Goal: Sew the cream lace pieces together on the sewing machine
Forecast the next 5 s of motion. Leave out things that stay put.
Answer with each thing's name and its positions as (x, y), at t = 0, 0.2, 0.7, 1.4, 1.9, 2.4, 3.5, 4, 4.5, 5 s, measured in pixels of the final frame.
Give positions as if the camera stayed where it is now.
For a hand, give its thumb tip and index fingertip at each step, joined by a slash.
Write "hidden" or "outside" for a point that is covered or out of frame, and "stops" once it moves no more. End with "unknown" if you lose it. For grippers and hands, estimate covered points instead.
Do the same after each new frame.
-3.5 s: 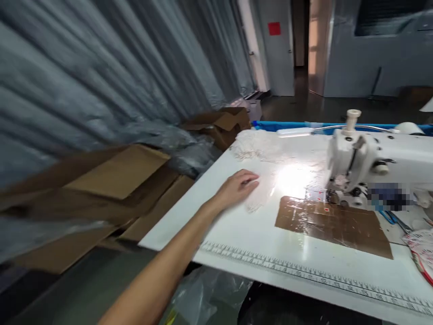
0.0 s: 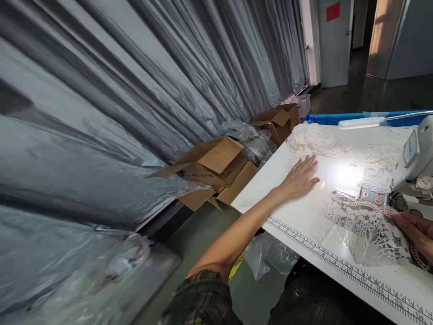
cream lace piece: hidden (369, 229) (376, 221) (365, 218) (364, 207) (363, 208) (362, 202) (363, 198) (365, 195) (366, 194)
left hand: (320, 179)/(321, 161) (351, 206)/(360, 191) (387, 216)/(378, 206) (378, 213)/(381, 214) (378, 221)/(374, 224) (380, 221)/(377, 225) (381, 223)/(380, 214) (379, 215)/(381, 209) (379, 210)/(385, 208) (379, 209)/(384, 205)

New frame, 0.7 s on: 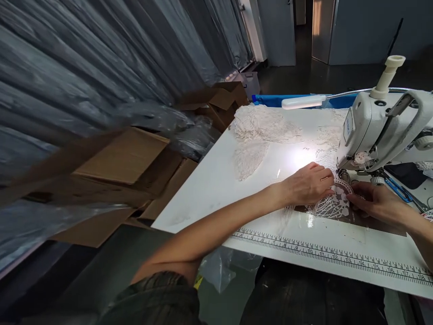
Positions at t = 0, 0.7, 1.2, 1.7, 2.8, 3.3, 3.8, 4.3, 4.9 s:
cream lace piece: (329, 200) (320, 200) (318, 190) (318, 191) (316, 186) (317, 181) (319, 178) stops
left hand: (337, 194)/(330, 186) (329, 193)/(332, 193) (330, 200)/(328, 203) (332, 200)/(330, 203) (333, 201)/(331, 193) (330, 194)/(332, 188) (330, 189)/(335, 186) stops
right hand: (345, 194)/(344, 197) (339, 201)/(338, 197) (350, 189)/(344, 188) (344, 198)/(333, 188) (346, 206)/(334, 200) (344, 200)/(333, 194) stops

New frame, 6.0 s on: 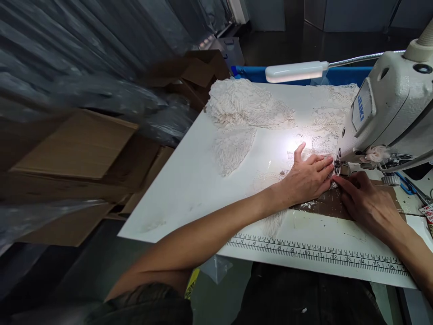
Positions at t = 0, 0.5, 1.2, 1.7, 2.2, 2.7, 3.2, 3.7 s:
cream lace piece: (317, 159) (319, 160) (319, 157) (319, 159) (318, 159) (320, 158) (321, 154) (320, 149)
left hand: (333, 177)/(335, 170) (332, 169)/(325, 170) (335, 174)/(332, 177) (335, 187)/(330, 183) (335, 188)/(329, 185) (334, 192)/(329, 186) (331, 190)/(332, 180) (333, 188)/(333, 172)
right hand: (344, 191)/(334, 178) (361, 177)/(353, 175) (355, 178)/(351, 172) (363, 176)/(354, 173) (363, 179)/(350, 173) (345, 191)/(333, 181) (345, 189)/(335, 177) (359, 176)/(346, 184)

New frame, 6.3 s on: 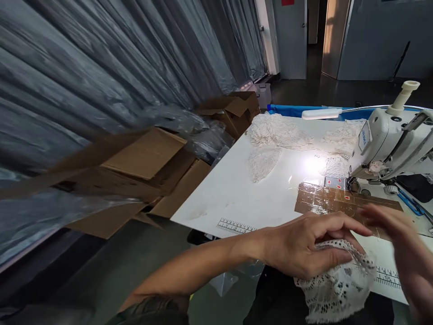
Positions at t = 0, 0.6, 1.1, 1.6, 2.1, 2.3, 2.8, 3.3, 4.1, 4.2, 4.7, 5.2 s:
cream lace piece: (336, 280) (323, 207) (324, 208) (326, 211) (325, 199) (332, 201) (327, 195) stops
left hand: (352, 259)/(374, 235) (319, 184)/(324, 181) (336, 194)/(336, 196) (339, 190)/(335, 194) (344, 181)/(342, 175) (340, 210)/(337, 204) (344, 207)/(340, 208) (345, 207)/(342, 210) (345, 209)/(343, 211) (346, 211)/(343, 211) (343, 207)/(341, 196) (340, 205)/(340, 198)
right hand: (389, 269)/(360, 214) (359, 193)/(352, 188) (356, 196)/(348, 194) (342, 204)/(344, 215) (348, 199)/(352, 196) (358, 198)/(353, 196) (359, 217)/(346, 211) (358, 203)/(346, 196) (364, 208)/(347, 203) (361, 212)/(344, 208) stops

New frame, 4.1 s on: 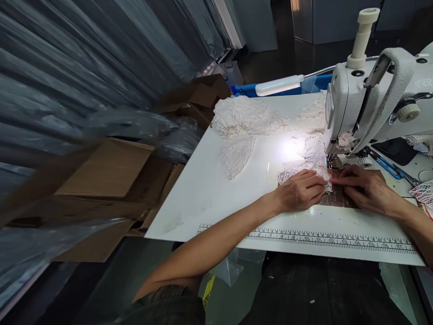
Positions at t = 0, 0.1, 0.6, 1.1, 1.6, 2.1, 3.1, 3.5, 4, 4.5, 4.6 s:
cream lace piece: (306, 179) (306, 178) (309, 180) (310, 178) (309, 179) (310, 179) (311, 171) (312, 169) (312, 167) stops
left hand: (325, 189)/(324, 191) (326, 191)/(324, 191) (323, 188)/(322, 176) (320, 186)/(321, 177) (323, 185)/(323, 175) (325, 188)/(324, 174) (320, 176)/(325, 169) (321, 176)/(325, 170) stops

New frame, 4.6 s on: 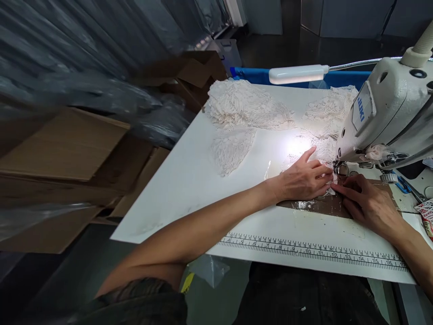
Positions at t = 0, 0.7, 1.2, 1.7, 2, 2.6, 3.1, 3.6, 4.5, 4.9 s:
cream lace piece: (321, 169) (318, 159) (319, 156) (319, 158) (320, 156) (319, 157) (317, 154) (315, 152) (320, 159) (321, 155)
blue thread snips: (402, 185) (402, 185) (402, 185) (402, 185) (401, 183) (401, 178) (347, 174) (338, 172) (374, 175) (393, 177)
left hand: (330, 183)/(331, 180) (334, 176)/(330, 167) (334, 174)/(332, 176) (334, 180)/(333, 181) (334, 180)/(332, 182) (333, 176)/(333, 173) (332, 173)/(332, 158) (330, 171)/(330, 157) (332, 187)/(327, 182) (331, 173)/(329, 177)
right hand: (345, 194)/(331, 186) (347, 187)/(335, 175) (354, 184)/(350, 181) (343, 194)/(332, 185) (375, 179)/(360, 174) (398, 178)/(398, 188) (348, 175)/(352, 182) (337, 172)/(343, 176) (363, 179)/(365, 180) (348, 187)/(337, 180)

